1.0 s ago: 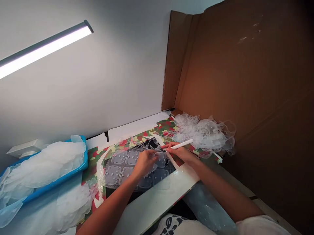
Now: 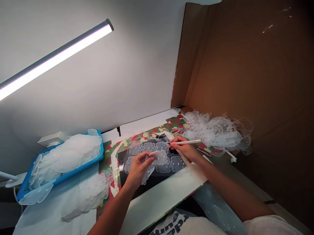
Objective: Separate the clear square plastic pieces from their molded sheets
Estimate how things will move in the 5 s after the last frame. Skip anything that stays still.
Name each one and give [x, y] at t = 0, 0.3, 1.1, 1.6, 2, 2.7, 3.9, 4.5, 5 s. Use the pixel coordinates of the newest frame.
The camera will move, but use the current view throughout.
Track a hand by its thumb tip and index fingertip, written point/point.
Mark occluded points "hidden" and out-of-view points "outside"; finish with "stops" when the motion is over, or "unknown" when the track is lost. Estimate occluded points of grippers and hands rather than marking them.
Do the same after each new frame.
white craft knife: [187, 142] [177, 150] [185, 138] [180, 140] [171, 134] [178, 148] [159, 149] [156, 160] [171, 152]
clear molded plastic sheet: [153, 158] [153, 159] [151, 158] [156, 158] [156, 157] [150, 158] [151, 161] [146, 161] [152, 162]
bunch of clear square plastic pieces: [152, 166] hidden hidden hidden hidden [144, 171] hidden hidden hidden
left hand: [154, 156]/[155, 158] [151, 163]/[154, 156] [151, 170]/[160, 159] [160, 147]/[158, 150] [157, 151]/[159, 153] [144, 159]/[143, 162] [140, 169]/[147, 157] [139, 172]/[147, 159] [147, 144]/[147, 151]
right hand: [171, 144]/[172, 146] [167, 153]/[168, 155] [173, 137]/[173, 140] [166, 148]/[171, 149] [162, 142]/[167, 142] [162, 157]/[166, 159] [151, 155]/[153, 156] [149, 154]/[148, 156] [156, 152]/[156, 155]

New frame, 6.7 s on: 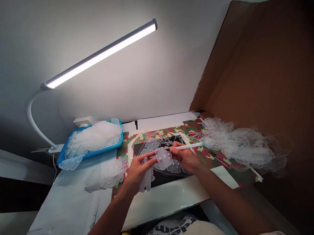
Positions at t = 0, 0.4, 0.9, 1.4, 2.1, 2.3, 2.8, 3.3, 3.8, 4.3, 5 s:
white craft knife: [187, 146] [185, 147] [182, 147] [162, 143] [157, 145] [157, 149] [179, 136] [167, 140] [167, 138] [166, 130] [199, 146]
bunch of clear square plastic pieces: [150, 172] [145, 176] [144, 173] hidden hidden hidden [141, 161] [141, 160] [147, 161] [141, 174] hidden
left hand: [158, 159]/[157, 153] [150, 159]/[153, 154] [149, 157]/[152, 154] [140, 160]/[147, 148] [143, 163]/[147, 151] [143, 163]/[148, 152] [147, 144]/[147, 147] [149, 146]/[149, 150] [150, 154]/[149, 154] [143, 164]/[140, 164] [154, 163]/[156, 154]
right hand: [172, 149]/[177, 152] [169, 150]/[175, 153] [166, 151]/[171, 154] [153, 147]/[155, 148] [149, 148]/[151, 149] [149, 150]/[149, 152] [164, 136]/[166, 139] [155, 147]/[159, 148] [157, 143]/[162, 145] [157, 133]/[160, 135] [186, 152]/[189, 153]

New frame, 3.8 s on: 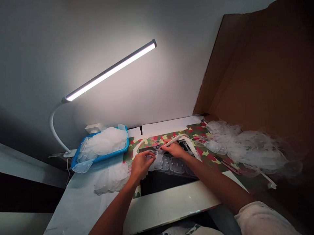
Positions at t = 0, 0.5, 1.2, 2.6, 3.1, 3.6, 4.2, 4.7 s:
white craft knife: [171, 142] [169, 134] [203, 149] [205, 174] [230, 156] [217, 152] [204, 149] [215, 159]
clear molded plastic sheet: [170, 161] [168, 161] [170, 159] [165, 155] [163, 153] [163, 153] [167, 154] [166, 151]
bunch of clear square plastic pieces: [152, 165] [146, 177] hidden hidden hidden [177, 168] [187, 170] [177, 170]
left hand: [155, 158]/[154, 159] [148, 167]/[145, 167] [159, 167]/[161, 159] [175, 180]/[185, 167] [178, 173]/[184, 166] [186, 159]/[186, 159] [185, 171]/[187, 172] [179, 159]/[177, 161]
right hand: [161, 148]/[166, 149] [161, 138]/[164, 140] [190, 155]/[193, 157] [192, 168]/[191, 172] [210, 151]/[214, 157] [200, 155]/[201, 158] [192, 153]/[197, 157] [198, 162]/[202, 165]

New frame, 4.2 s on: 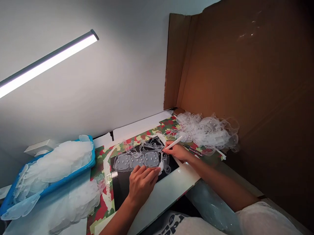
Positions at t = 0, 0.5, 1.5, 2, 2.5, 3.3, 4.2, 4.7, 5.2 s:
white craft knife: [173, 144] [181, 152] [172, 159] [164, 164] [167, 157] [181, 157] [163, 143] [165, 144] [167, 152]
bunch of clear square plastic pieces: [160, 168] [150, 171] [127, 183] [126, 188] [124, 190] [139, 192] [147, 170] [131, 192] [135, 193]
left hand: [157, 170]/[160, 171] [151, 160]/[150, 162] [147, 177]/[153, 168] [145, 181]/[151, 169] [142, 183]/[151, 169] [143, 175]/[148, 169] [147, 163]/[148, 164] [121, 198]/[121, 194] [133, 182]/[133, 182]
right hand: [164, 150]/[168, 152] [168, 158]/[172, 160] [160, 163]/[163, 166] [155, 167]/[156, 169] [156, 156]/[155, 159] [164, 157]/[167, 161] [154, 149]/[157, 151] [158, 146]/[159, 148] [153, 163]/[158, 163]

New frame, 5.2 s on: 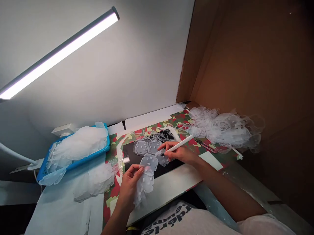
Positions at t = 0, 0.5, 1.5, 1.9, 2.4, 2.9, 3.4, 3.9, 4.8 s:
white craft knife: [179, 144] [181, 145] [187, 150] [186, 143] [164, 153] [160, 166] [180, 147] [169, 136] [181, 143]
clear molded plastic sheet: [151, 146] [154, 145] [154, 153] [154, 153] [154, 148] [154, 148] [154, 150] [156, 149] [154, 153]
bunch of clear square plastic pieces: [145, 179] [144, 177] [125, 188] [109, 175] [107, 172] stops
clear square plastic piece: hidden hidden hidden hidden hidden hidden [155, 146] [154, 151] [143, 155]
left hand: [145, 168]/[144, 169] [146, 166]/[143, 167] [126, 175]/[125, 170] [112, 157]/[107, 152] [151, 170]/[151, 159] [147, 169]/[151, 159] [147, 149]/[151, 154] [153, 151]/[154, 151] [138, 150]/[139, 150]
right hand: [165, 153]/[169, 154] [167, 156]/[170, 157] [175, 161]/[174, 163] [170, 147]/[174, 150] [154, 157]/[156, 159] [153, 159]/[151, 162] [165, 146]/[165, 149] [156, 143]/[162, 145] [162, 148]/[167, 152]

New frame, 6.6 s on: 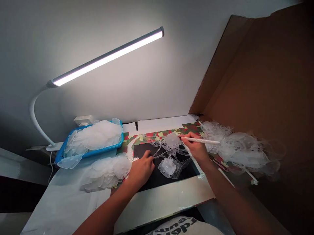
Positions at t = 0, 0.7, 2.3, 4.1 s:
white craft knife: [201, 140] [178, 148] [255, 129] hidden
clear molded plastic sheet: [169, 159] [169, 162] [232, 136] hidden
clear square plastic piece: [172, 140] [164, 159] [159, 161] hidden
left hand: [153, 161]/[155, 159] [162, 160]/[161, 148] [160, 155]/[159, 152] unknown
right hand: [184, 137]/[186, 141] [167, 151]/[169, 153] [245, 129]/[249, 133] [292, 231]/[289, 233]

